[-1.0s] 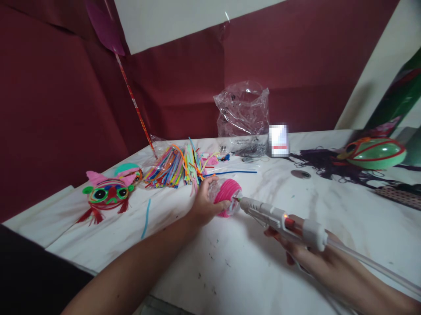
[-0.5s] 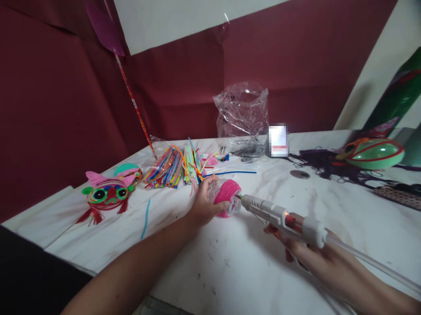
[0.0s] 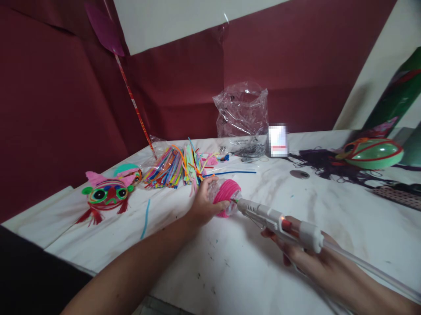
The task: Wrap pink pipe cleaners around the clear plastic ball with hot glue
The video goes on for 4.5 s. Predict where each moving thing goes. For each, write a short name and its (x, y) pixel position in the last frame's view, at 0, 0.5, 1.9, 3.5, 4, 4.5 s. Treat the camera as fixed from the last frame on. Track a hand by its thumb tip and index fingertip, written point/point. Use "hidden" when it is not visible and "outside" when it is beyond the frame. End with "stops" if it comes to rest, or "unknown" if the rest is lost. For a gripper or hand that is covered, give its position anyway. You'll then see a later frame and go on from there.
clear plastic ball wrapped in pink: (226, 198) (225, 198) (223, 204) (232, 214) (233, 214) (235, 216)
left hand: (230, 203)/(217, 180) (230, 202)/(217, 180) (227, 213)/(217, 187) (236, 234)/(236, 199) (237, 235)/(236, 201) (238, 237)/(237, 202)

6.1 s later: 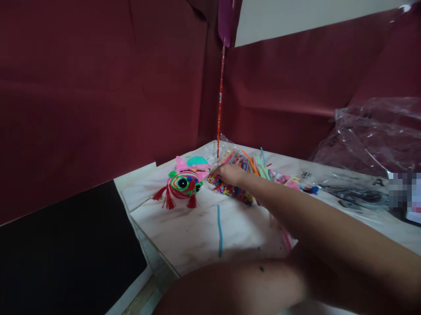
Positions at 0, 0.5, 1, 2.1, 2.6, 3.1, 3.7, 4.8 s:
clear plastic ball wrapped in pink: hidden hidden hidden outside (378, 287) (356, 258) (375, 264) (368, 265)

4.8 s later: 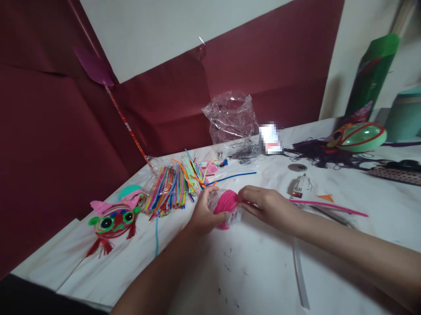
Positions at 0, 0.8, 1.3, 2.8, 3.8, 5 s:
right hand: (239, 203)/(239, 207) (240, 203)/(243, 210) (241, 206)/(241, 209) (242, 206)/(236, 197) stops

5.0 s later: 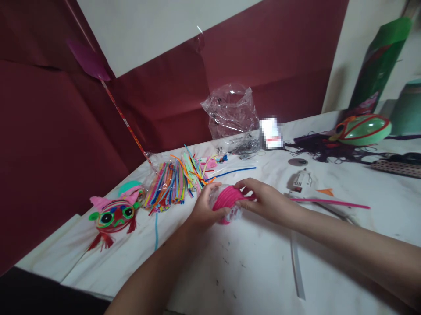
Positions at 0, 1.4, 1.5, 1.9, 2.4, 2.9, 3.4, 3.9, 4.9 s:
clear plastic ball wrapped in pink: (227, 204) (218, 193) (216, 191) (217, 191) (219, 193) (215, 188) (219, 190) (224, 191) (226, 192)
pink pipe cleaner: (309, 200) (228, 167) (227, 166) (224, 165) (223, 168) (225, 163) (226, 165) (227, 167) (231, 169)
left hand: (233, 210)/(220, 185) (211, 186)/(206, 183) (217, 191)/(205, 182) (212, 186)/(207, 182) (213, 186)/(211, 181) (223, 197)/(202, 178) unknown
right hand: (239, 200)/(235, 191) (239, 212)/(222, 207) (238, 210)/(222, 206) (242, 195)/(232, 191) (240, 204)/(221, 198) (241, 198)/(228, 188) (240, 190)/(236, 183) (231, 201)/(231, 178) (238, 184)/(229, 180)

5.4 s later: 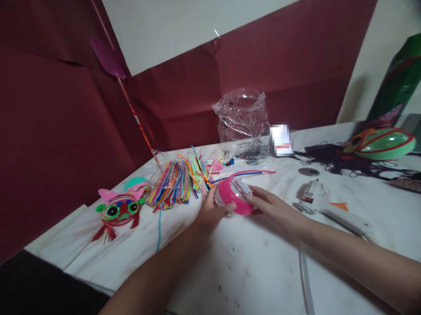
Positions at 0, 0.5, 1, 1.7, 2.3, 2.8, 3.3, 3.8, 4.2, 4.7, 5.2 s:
clear plastic ball wrapped in pink: (234, 197) (235, 199) (234, 200) (235, 200) (235, 202) (234, 201) (236, 203) (238, 206) stops
pink pipe cleaner: (246, 172) (252, 172) (251, 173) (252, 173) (253, 174) (253, 175) (272, 176) (293, 190) (289, 184) (291, 184) (290, 189)
left hand: (236, 204)/(224, 184) (241, 210)/(224, 184) (242, 211)/(223, 184) (244, 216)/(221, 184) (243, 209)/(221, 184) (239, 210)/(222, 185) (242, 219)/(229, 186) (245, 225)/(233, 188) (245, 227)/(236, 189) (250, 221)/(236, 190) (243, 214)/(231, 190)
right hand: (243, 193)/(236, 188) (241, 201)/(237, 193) (241, 202)/(237, 193) (241, 204)/(238, 194) (240, 208)/(238, 195) (238, 211)/(237, 195) (250, 201)/(246, 196) (246, 202)/(253, 209) (249, 204)/(252, 211) (247, 207)/(252, 216) (251, 204)/(251, 208)

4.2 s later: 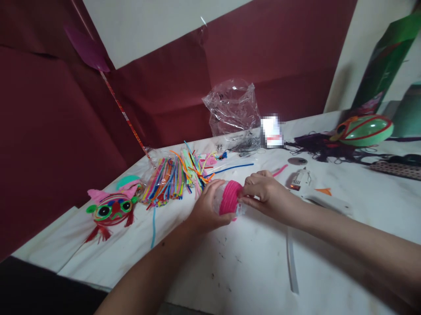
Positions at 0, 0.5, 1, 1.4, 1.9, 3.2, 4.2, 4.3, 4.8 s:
pink pipe cleaner: (275, 173) (276, 173) (276, 179) (279, 184) (279, 186) (255, 165) (238, 173) (237, 174) (244, 177)
left hand: (235, 217)/(226, 182) (239, 211)/(226, 183) (233, 206)/(222, 183) (233, 207)/(221, 183) (234, 208)/(222, 184) (219, 195)/(213, 179) (210, 184)/(214, 182) (212, 186)/(214, 182) (228, 202)/(217, 183)
right hand: (238, 196)/(241, 202) (236, 198)/(241, 206) (240, 195)/(240, 199) (241, 194)/(240, 201) (240, 196)/(241, 199) (237, 197)/(234, 185) (235, 203)/(230, 188) (235, 203)/(230, 188) (236, 181)/(244, 194)

